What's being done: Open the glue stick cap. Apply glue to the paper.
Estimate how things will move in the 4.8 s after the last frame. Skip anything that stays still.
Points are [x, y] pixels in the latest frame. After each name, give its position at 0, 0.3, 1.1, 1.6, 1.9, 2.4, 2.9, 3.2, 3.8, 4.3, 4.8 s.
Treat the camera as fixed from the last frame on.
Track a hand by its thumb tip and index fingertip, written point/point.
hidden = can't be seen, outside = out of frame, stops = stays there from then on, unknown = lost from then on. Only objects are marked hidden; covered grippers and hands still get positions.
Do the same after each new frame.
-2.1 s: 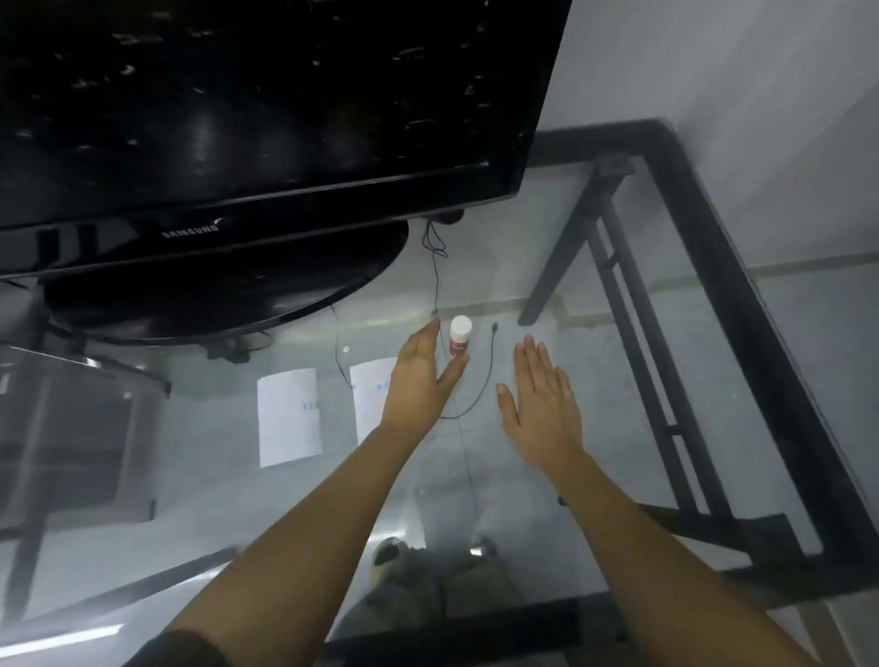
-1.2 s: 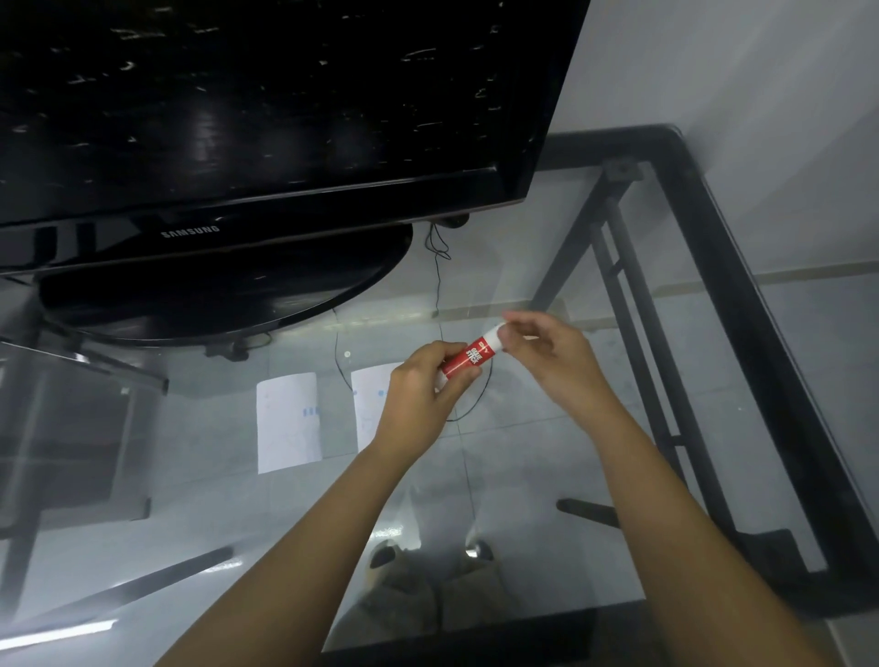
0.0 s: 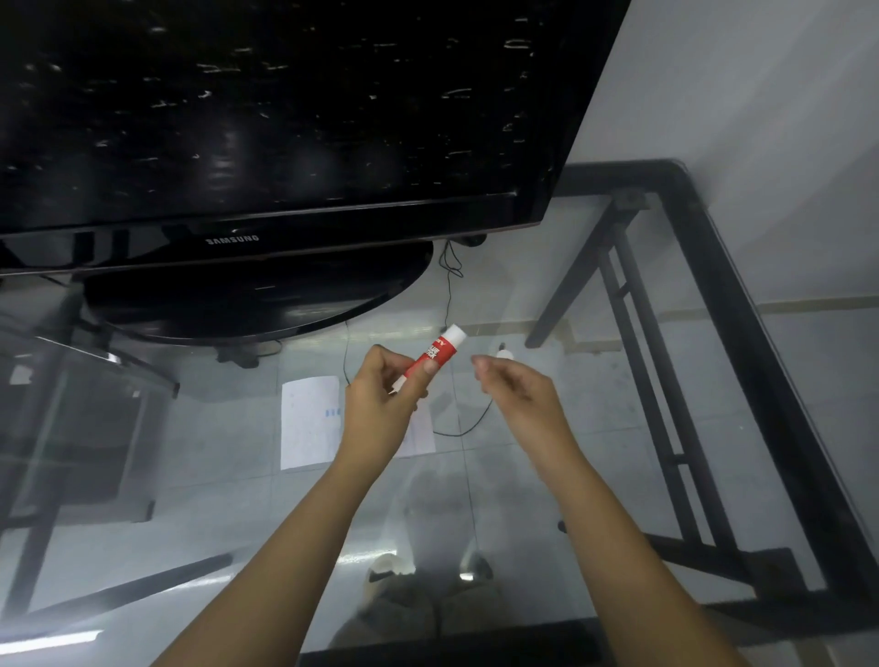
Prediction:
red and white glue stick: [431, 358] [445, 367] [440, 382] [435, 381] [428, 377] [420, 378] [359, 389] [356, 409] [352, 445] [371, 451] [372, 423]
white paper slip with printed lines on one side: [415, 429] [415, 429] [415, 429] [415, 429] [415, 429] [415, 429] [398, 421] [405, 444] [412, 453] stops
left hand: [434, 362]/[416, 372] [436, 372]/[432, 370] [415, 390]/[416, 392] [401, 390]/[406, 391] [395, 385]/[400, 373] [403, 401]/[389, 375] [339, 408]/[345, 398] [338, 428]/[340, 415] [377, 457]/[367, 444] [387, 465]/[377, 450] [391, 443]/[380, 426]
right hand: [474, 358]/[466, 359] [458, 354]/[445, 367] [458, 362]/[446, 382] [451, 361]/[443, 371] [445, 360]/[438, 369] [435, 364]/[426, 367] [419, 436]/[418, 386] [427, 464]/[425, 416] [430, 472]/[436, 422] stops

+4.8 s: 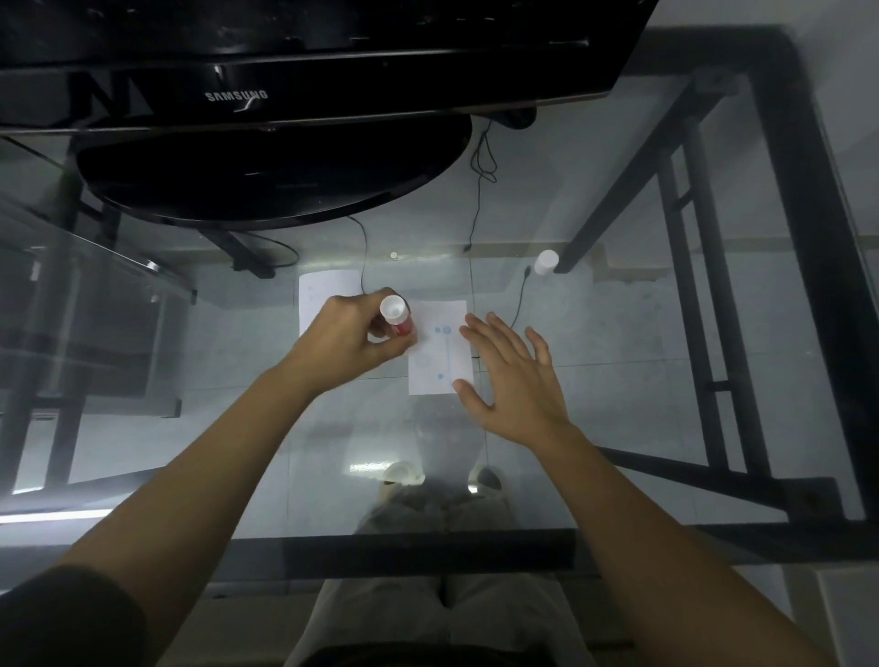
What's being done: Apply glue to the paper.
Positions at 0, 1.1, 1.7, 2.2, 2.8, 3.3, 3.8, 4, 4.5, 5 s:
red and white glue stick: [398, 318] [418, 282] [430, 299] [433, 286] [419, 265] [440, 282] [462, 326] [457, 283] [385, 301] [410, 292]
left hand: [418, 341]/[406, 322] [434, 301]/[419, 284] [447, 323]/[433, 307] [447, 312]/[431, 295] [446, 304]/[434, 286] [453, 304]/[439, 285] [473, 346]/[460, 327] [469, 304]/[454, 287] [392, 302]/[384, 294] [419, 305]/[402, 280]
right hand: [458, 377]/[466, 325] [462, 376]/[472, 324] [457, 376]/[468, 323] [456, 374]/[501, 304] [455, 378]/[503, 305] [456, 377]/[503, 304] [454, 376]/[503, 305] [456, 377]/[503, 305] [458, 379]/[458, 331] [482, 345]/[495, 301]

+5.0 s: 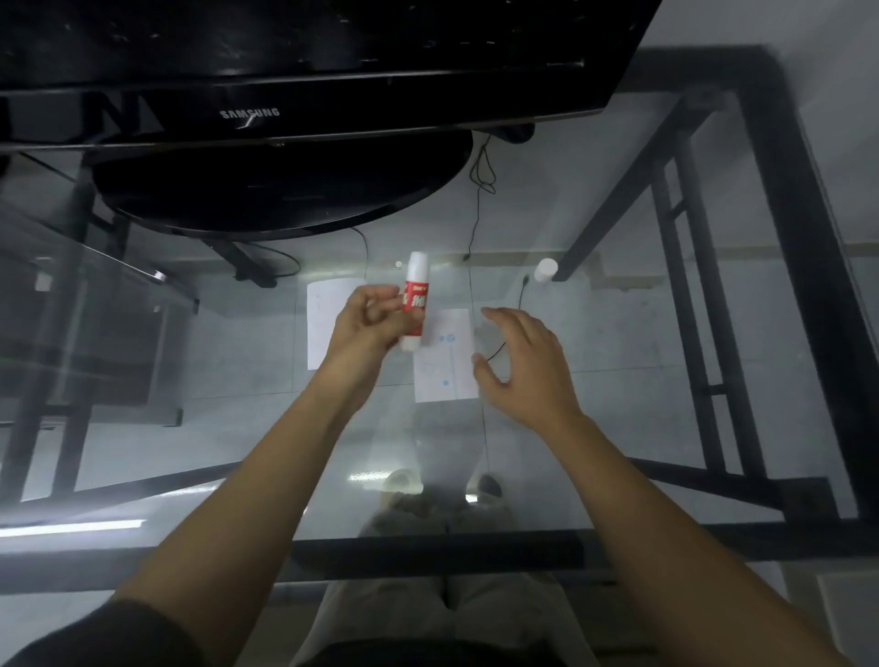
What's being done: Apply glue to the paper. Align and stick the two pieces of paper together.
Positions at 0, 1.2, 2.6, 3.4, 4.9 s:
red and white glue stick: [415, 298] [516, 256] stops
white paper slip with printed lines on one side: [445, 355] [445, 355] [512, 345] [529, 345] [458, 355]
white paper slip with blue marks: [328, 316] [330, 312] [433, 355] [457, 367] hidden
left hand: [424, 311]/[408, 287] [350, 342]/[350, 307] [430, 386]/[420, 357] [425, 322]/[435, 328] [430, 324]/[424, 341]
right hand: [485, 350]/[496, 307] [458, 370]/[500, 328] [508, 379]/[536, 346] [521, 383]/[527, 348] [480, 327]/[484, 331]

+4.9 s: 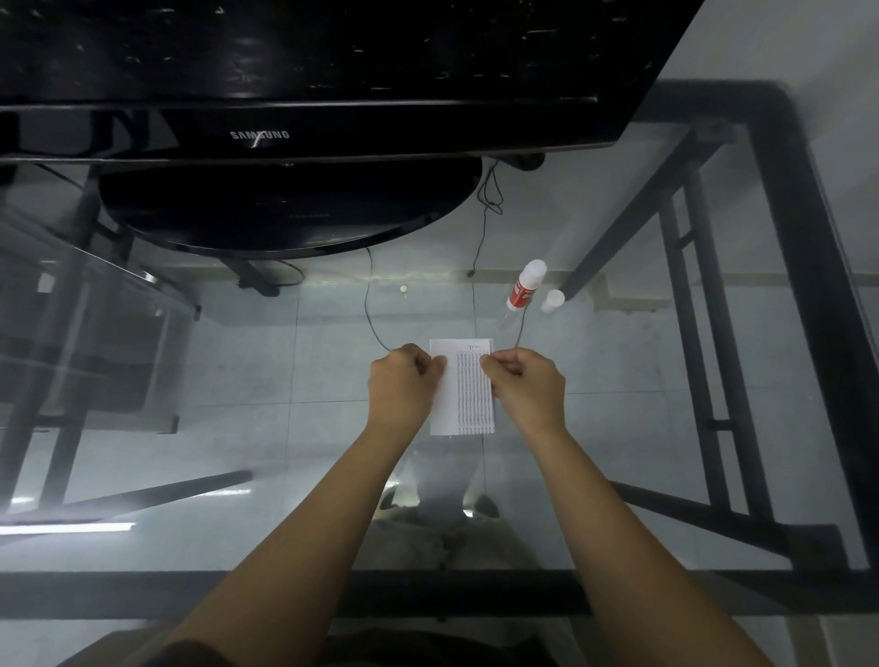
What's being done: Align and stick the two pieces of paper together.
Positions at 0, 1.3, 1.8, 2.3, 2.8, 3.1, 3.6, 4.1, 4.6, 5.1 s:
left hand: [434, 352]/[427, 369] [435, 353]/[429, 378] [440, 351]/[429, 373] [424, 376]/[429, 333] [442, 390]/[442, 344] [420, 454]/[449, 417] [428, 453]/[449, 412] [451, 385]/[439, 338] stops
right hand: [485, 356]/[489, 361] [488, 352]/[492, 358] [471, 379]/[464, 340] [472, 387]/[468, 343] [471, 388]/[468, 343] [476, 385]/[469, 343] [479, 384]/[473, 340] [475, 387]/[470, 339] [481, 389]/[498, 338] [481, 420]/[491, 369]

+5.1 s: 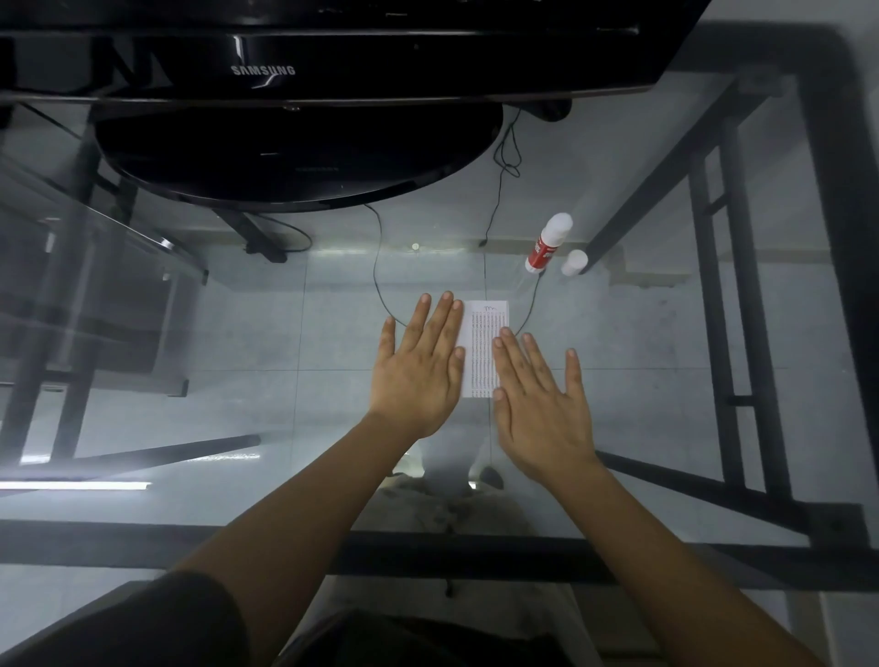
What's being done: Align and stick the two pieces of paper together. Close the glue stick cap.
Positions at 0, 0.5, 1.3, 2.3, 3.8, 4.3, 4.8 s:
red and white glue stick: [547, 246] [547, 246] [547, 246] [547, 246] [547, 246] [548, 237] [520, 244]
left hand: [460, 348]/[449, 297] [461, 349]/[450, 298] [462, 349]/[450, 298] [460, 348]/[447, 298] [504, 268]/[490, 226] [559, 254]/[546, 234] [489, 221]/[489, 248]
right hand: [495, 385]/[508, 332] [511, 426]/[514, 383] [527, 379]/[518, 330] [496, 347]/[513, 297] [564, 344]/[591, 303] [565, 346]/[589, 302] [589, 255]/[572, 250]

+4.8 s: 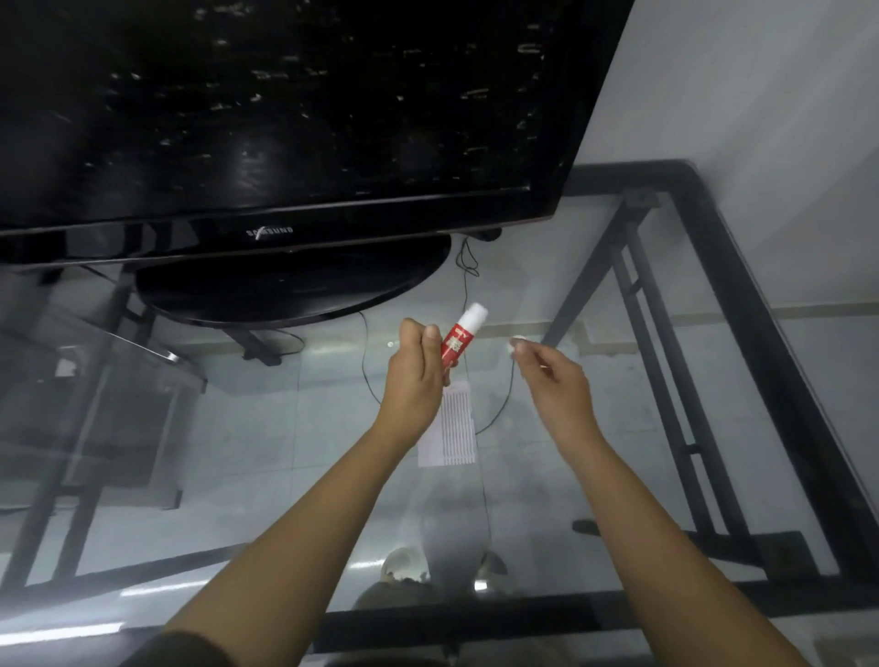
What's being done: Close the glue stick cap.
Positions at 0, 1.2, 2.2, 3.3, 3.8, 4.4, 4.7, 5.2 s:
red and white glue stick: [459, 340] [483, 314] [468, 306] [434, 297] [436, 285] [447, 285] [442, 291] [470, 305]
white glue stick cap: [516, 345] [516, 345] [516, 345] [517, 348] [489, 264] [484, 252] [472, 262] [495, 282]
left hand: [434, 326]/[438, 344] [456, 324]/[458, 338] [455, 328]/[443, 327] [430, 334]/[408, 310] [434, 322]/[409, 298] [438, 325]/[419, 290] [437, 329]/[416, 299] [426, 332]/[410, 295]
right hand: [511, 343]/[503, 339] [509, 290]/[495, 303] [490, 272]/[481, 285] [509, 358]/[510, 329] [487, 273]/[492, 247] [491, 266]/[483, 229] [479, 272]/[472, 235] [477, 305]/[477, 297]

